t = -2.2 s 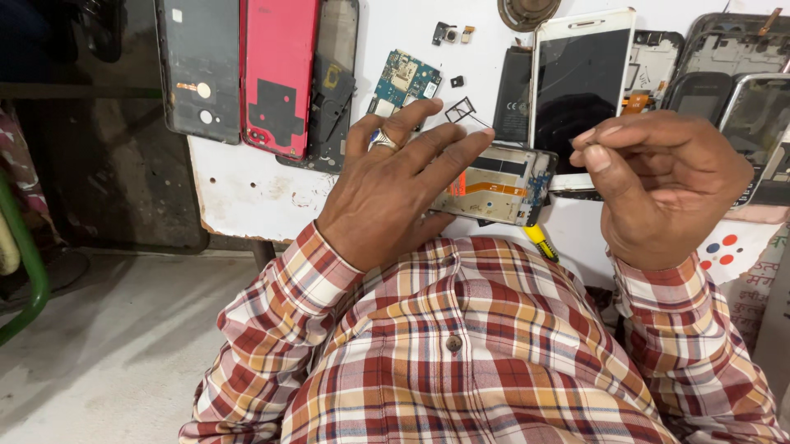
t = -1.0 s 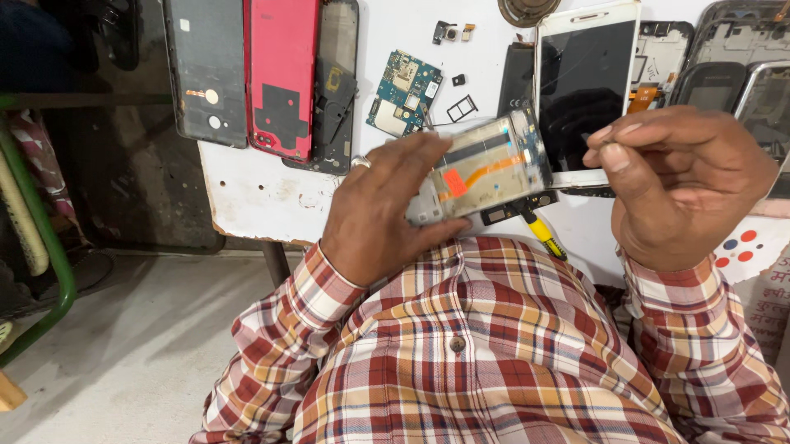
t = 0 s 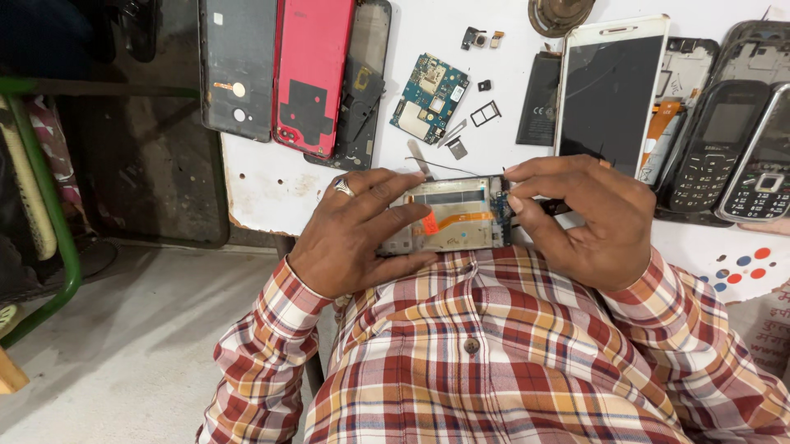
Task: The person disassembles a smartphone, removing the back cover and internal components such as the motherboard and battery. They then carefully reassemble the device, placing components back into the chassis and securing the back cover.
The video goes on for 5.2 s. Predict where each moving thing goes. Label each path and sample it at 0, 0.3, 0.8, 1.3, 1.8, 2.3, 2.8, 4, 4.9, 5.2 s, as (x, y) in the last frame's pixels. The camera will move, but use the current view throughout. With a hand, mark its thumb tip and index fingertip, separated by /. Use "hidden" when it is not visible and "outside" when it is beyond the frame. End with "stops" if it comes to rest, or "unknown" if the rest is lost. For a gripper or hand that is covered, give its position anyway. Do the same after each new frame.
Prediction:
phone chassis with orange flex cable: (438, 217) (436, 217) (304, 180) (235, 178) (317, 228) (325, 227) (326, 227) (353, 232) (344, 152) (403, 139)
blue-green motherboard: (430, 99) (430, 99) (430, 99) (430, 99) (430, 99) (430, 72) (440, 59) (410, 59) stops
tiny metallic phone component: (507, 189) (500, 193) (541, 168) hidden hidden hidden hidden hidden (628, 133) (568, 140)
left hand: (426, 260)/(421, 212) (421, 255)/(417, 207) (256, 205)/(212, 184) (185, 205)/(136, 183) (294, 230)/(275, 192) (299, 230)/(281, 191) (302, 228)/(284, 190) (317, 223)/(303, 186) (284, 173)/(253, 153) (352, 178)/(334, 169)
right hand: (512, 195)/(517, 189) (506, 198)/(511, 192) (552, 178)/(560, 172) (528, 172)/(514, 164) (436, 110)/(397, 55) (443, 102)/(422, 38) (443, 73)/(445, 51) (659, 45)/(659, 34) (626, 143)/(648, 142) (570, 155)/(584, 138)

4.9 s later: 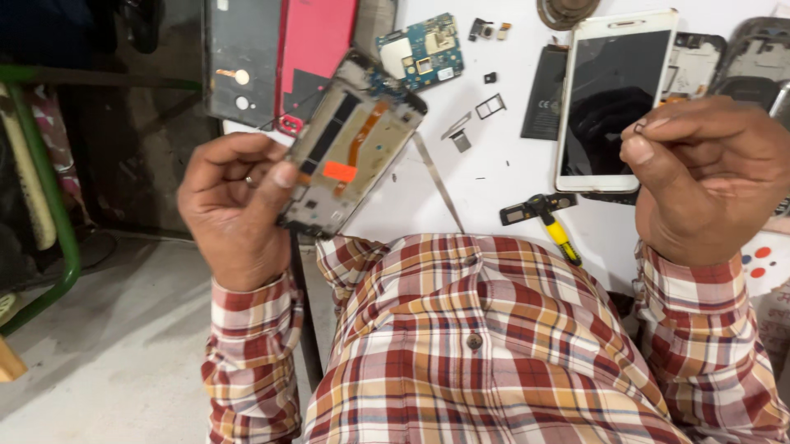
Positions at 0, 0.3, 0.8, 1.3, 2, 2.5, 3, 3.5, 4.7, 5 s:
phone chassis with orange flex cable: (349, 146) (411, 131) (528, 154) (717, 65) (724, 66) (628, 130) (472, 203) (478, 203) (476, 194) (476, 194)
metal tweezers: (438, 181) (438, 181) (438, 181) (435, 180) (431, 167) (432, 160) stops
tiny metallic phone component: (638, 128) (577, 135) hidden hidden hidden hidden (618, 150) (559, 156) (489, 209) (491, 213)
silver SIM tray: (462, 142) (462, 142) (462, 142) (462, 142) (433, 117) (430, 117) stops
thin silver metal strip: (457, 125) (457, 125) (457, 125) (457, 125) (428, 101) stops
left hand: (289, 166)/(259, 146) (358, 172)/(340, 162) (397, 177)/(370, 135) (445, 224)/(443, 181) (422, 182)/(409, 184) (452, 202)/(431, 144) (434, 219)/(418, 207) (439, 216)/(431, 162) (470, 213)/(476, 211) (476, 216)/(483, 216)
right hand: (636, 139)/(659, 138) (579, 150)/(594, 133) (622, 188)/(623, 146) (747, 133)/(738, 118) (765, 122)/(780, 102) (681, 164)/(681, 161) (637, 155)/(645, 148) (578, 160)/(581, 135) (506, 212)/(501, 194) (505, 216)/(501, 206)

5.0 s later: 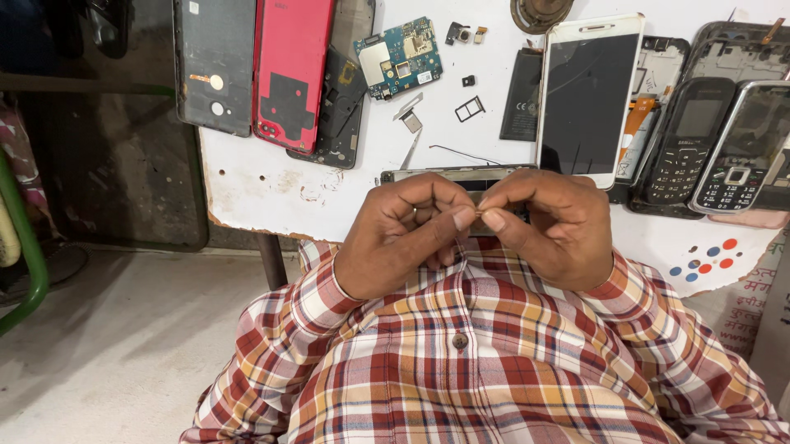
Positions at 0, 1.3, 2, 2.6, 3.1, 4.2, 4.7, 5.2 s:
blue-green motherboard: (399, 58) (399, 58) (406, 40) (314, 15) (410, 36) stops
red phone back cover: (293, 65) (293, 65) (293, 65) (293, 65) (300, 46) (317, 68) (327, 54) (330, 49)
dark grey phone back cover: (215, 55) (215, 55) (215, 55) (215, 55) (211, 48) (241, 57) (267, 49) (267, 49)
black phone inner frame: (347, 83) (347, 83) (347, 83) (347, 83) (347, 83) (351, 99) (367, 77) (367, 77)
tiny metallic phone component: (478, 213) (547, 179) (577, 175) (578, 177) (570, 175) stops
silver SIM tray: (411, 122) (399, 112) (395, 109) stops
left hand: (463, 217)/(470, 217) (398, 108)/(392, 98) (402, 81)/(381, 5) (309, 48)/(269, 3) (365, 97)/(318, 3) (352, 122)/(254, 11) (345, 134)/(335, 111) (357, 182)/(371, 164)
right hand: (492, 216)/(488, 206) (568, 178)/(560, 178) (597, 174)/(587, 176) (596, 174)/(587, 174) (591, 172)/(580, 173) (589, 170)/(580, 172) (586, 169)/(579, 167) (580, 172)/(571, 176)

